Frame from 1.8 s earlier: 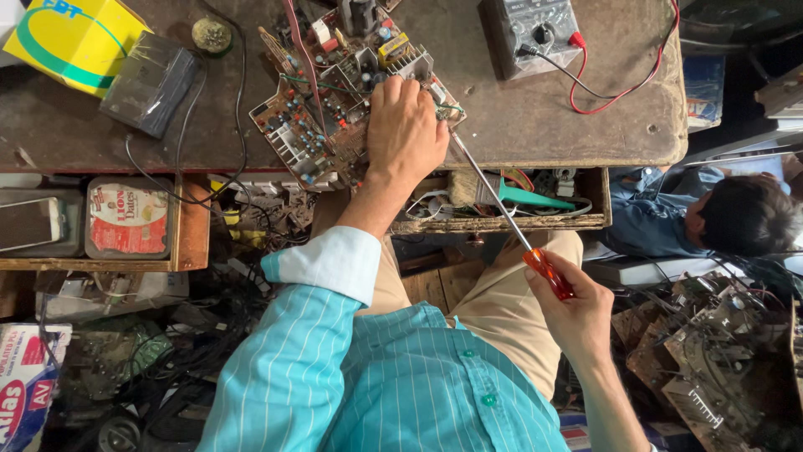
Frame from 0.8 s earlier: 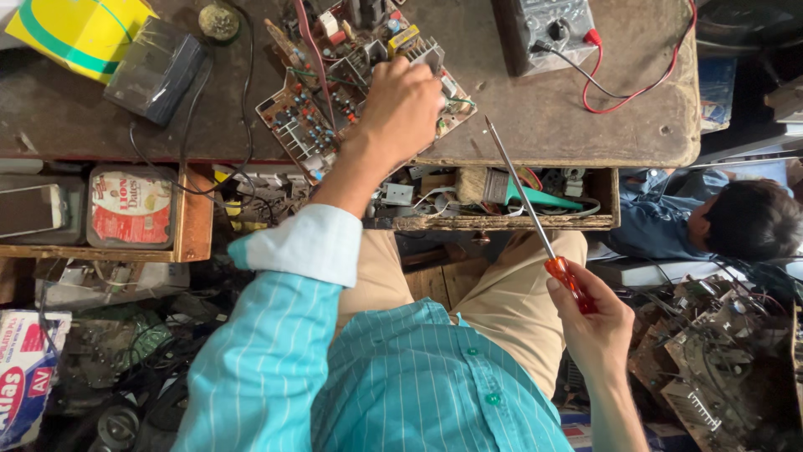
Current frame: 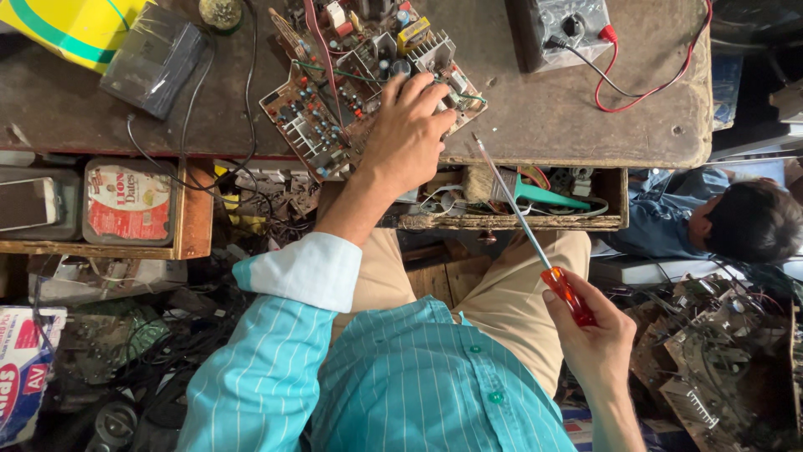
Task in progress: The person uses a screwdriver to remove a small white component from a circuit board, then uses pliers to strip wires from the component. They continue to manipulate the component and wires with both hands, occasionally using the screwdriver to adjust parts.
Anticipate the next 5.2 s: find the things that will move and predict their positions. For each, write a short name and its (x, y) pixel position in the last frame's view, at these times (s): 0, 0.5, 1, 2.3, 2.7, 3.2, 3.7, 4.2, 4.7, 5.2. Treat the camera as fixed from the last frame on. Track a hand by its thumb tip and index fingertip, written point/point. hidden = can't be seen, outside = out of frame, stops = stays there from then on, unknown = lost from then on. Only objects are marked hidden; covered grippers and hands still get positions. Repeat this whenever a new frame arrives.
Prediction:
red-handled screwdriver: (534, 241) (521, 232) (504, 223) (528, 194) (533, 198) (485, 223) (483, 223) (536, 254) (531, 244) (520, 239)
left hand: (439, 140)/(448, 120) (441, 145)/(449, 116) (434, 153)/(441, 124) (434, 155)/(443, 124) (433, 154)/(445, 96) (434, 156)/(442, 106) (435, 157)/(443, 112) (441, 162)/(440, 117) (425, 136)/(438, 125) (427, 134)/(443, 129)
right hand: (551, 295)/(564, 273) (541, 282)/(554, 256) (529, 279)/(541, 245) (556, 245)/(563, 198) (572, 249)/(577, 209) (498, 270)/(511, 246) (492, 269)/(508, 253) (543, 303)/(548, 290) (539, 300)/(545, 286) (530, 295)/(534, 279)

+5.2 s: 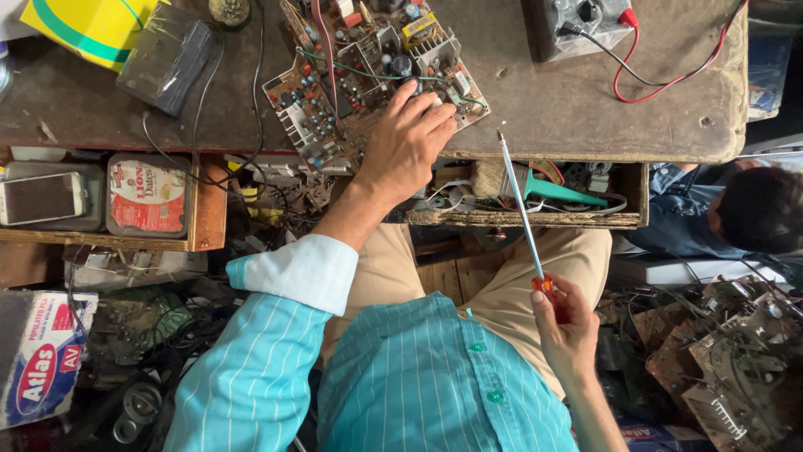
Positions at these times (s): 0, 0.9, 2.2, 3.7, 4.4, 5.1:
red-handled screwdriver: (529, 236) (512, 247) (520, 230) (535, 207) (539, 218) (517, 219)
brown circuit board: (368, 72) (364, 71) (375, 87) stops
left hand: (434, 127)/(451, 122) (424, 133)/(444, 63) (456, 86)/(445, 72) (454, 115)/(443, 100) (447, 109)/(443, 100) (446, 110)/(441, 100)
right hand: (537, 294)/(543, 277) (522, 301)/(531, 277) (549, 284)/(556, 249) (571, 268)/(566, 217) (566, 273)/(568, 231) (545, 267)/(541, 237)

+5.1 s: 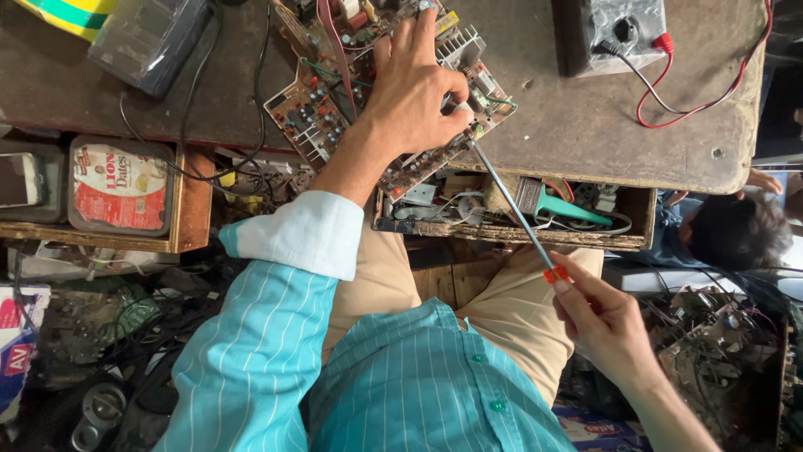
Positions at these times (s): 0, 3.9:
red-handled screwdriver: (529, 232) (553, 218)
small white component: (463, 110) (465, 94)
left hand: (460, 113)/(456, 102) (474, 101)/outside
right hand: (558, 284)/(552, 251) (577, 278)/(581, 236)

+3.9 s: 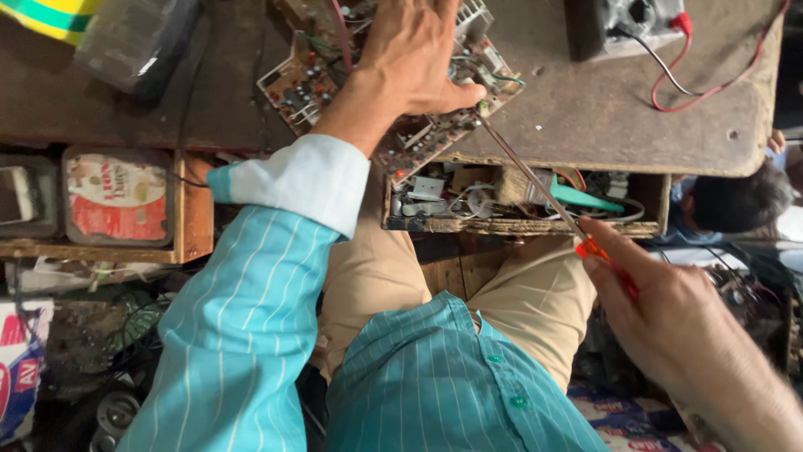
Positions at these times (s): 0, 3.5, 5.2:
red-handled screwdriver: (561, 211) (559, 194) (575, 220)
brown circuit board: (386, 65) (381, 56) (372, 49)
left hand: (473, 90)/outside (435, 101)/outside (448, 54)/outside
right hand: (589, 272)/(591, 228) (591, 242)/(600, 198) (607, 294)/(626, 253)

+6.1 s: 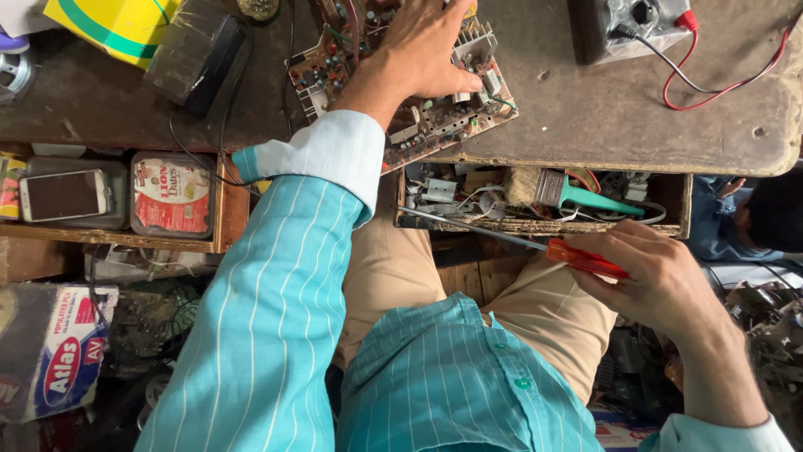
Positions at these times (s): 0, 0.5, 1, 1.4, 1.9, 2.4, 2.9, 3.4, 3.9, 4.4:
red-handled screwdriver: (514, 240) (495, 217) (503, 211) (487, 204) stops
left hand: (473, 85)/outside (470, 76)/outside (460, 158)/(446, 30) stops
right hand: (577, 270)/(569, 237) (562, 238)/(555, 213) (567, 212)/(574, 181) (464, 111)/(469, 72) (467, 103)/(472, 83) (473, 112)/(474, 97) (471, 109)/(486, 106) (476, 111)/(474, 79) (493, 109)/(479, 92) (479, 95)/(488, 83)

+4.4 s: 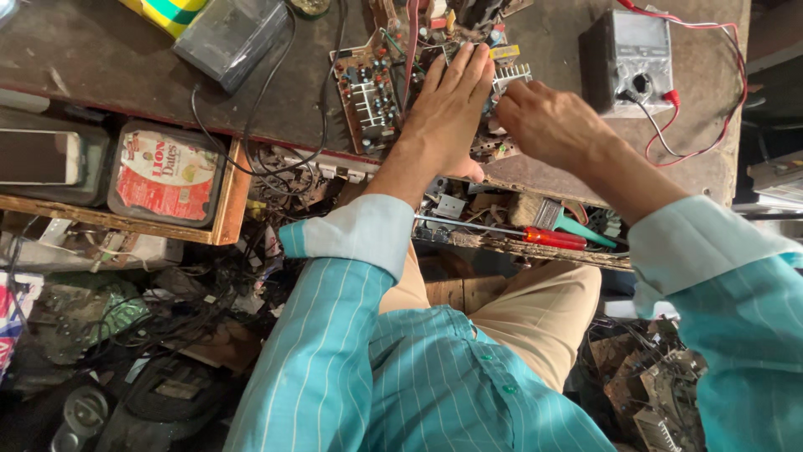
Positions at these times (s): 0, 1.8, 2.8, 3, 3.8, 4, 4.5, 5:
brown circuit board: (427, 73) (432, 68) (438, 73) (443, 77) stops
left hand: (476, 180)/(485, 56) (465, 181)/(482, 55) (468, 134)/(483, 111) (470, 129)/(477, 109) (467, 133)/(477, 111) (461, 127)/(473, 109) (472, 122)/(472, 112) (478, 112)/(460, 111)
right hand: (502, 124)/(510, 114) (604, 6)/(610, 22) (529, 210)/(543, 199) stops

